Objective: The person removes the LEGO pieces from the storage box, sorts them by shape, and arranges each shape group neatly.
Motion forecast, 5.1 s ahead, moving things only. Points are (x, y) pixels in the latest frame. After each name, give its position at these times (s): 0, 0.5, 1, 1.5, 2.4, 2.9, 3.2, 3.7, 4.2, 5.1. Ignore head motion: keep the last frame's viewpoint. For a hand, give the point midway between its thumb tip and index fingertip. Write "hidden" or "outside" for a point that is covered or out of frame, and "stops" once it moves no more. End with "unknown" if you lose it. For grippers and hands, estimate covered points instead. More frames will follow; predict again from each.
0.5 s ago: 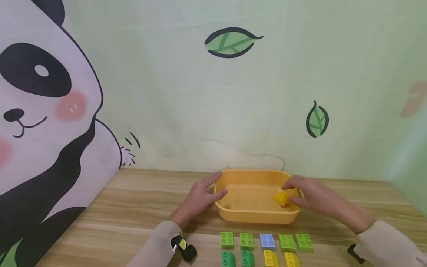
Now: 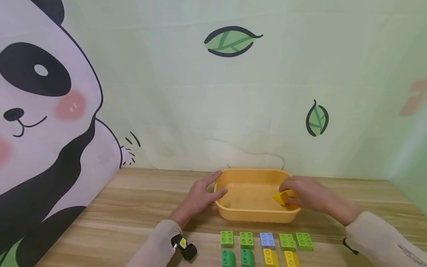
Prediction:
yellow curved LEGO brick: (281, 198) (280, 199) (279, 199) (274, 199) (273, 198) (271, 197) (272, 197) (272, 198) (275, 194) (296, 205)
right hand: (273, 193) (270, 196) (270, 198) (265, 195) (262, 197) (257, 196) (257, 195) (262, 192) (264, 189) (284, 200)

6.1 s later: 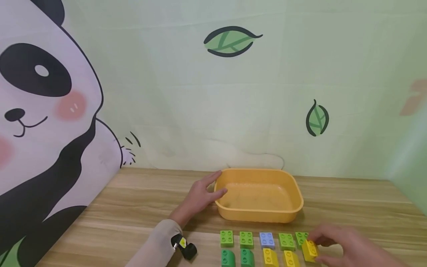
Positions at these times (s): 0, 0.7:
right hand: (299, 240) (297, 249)

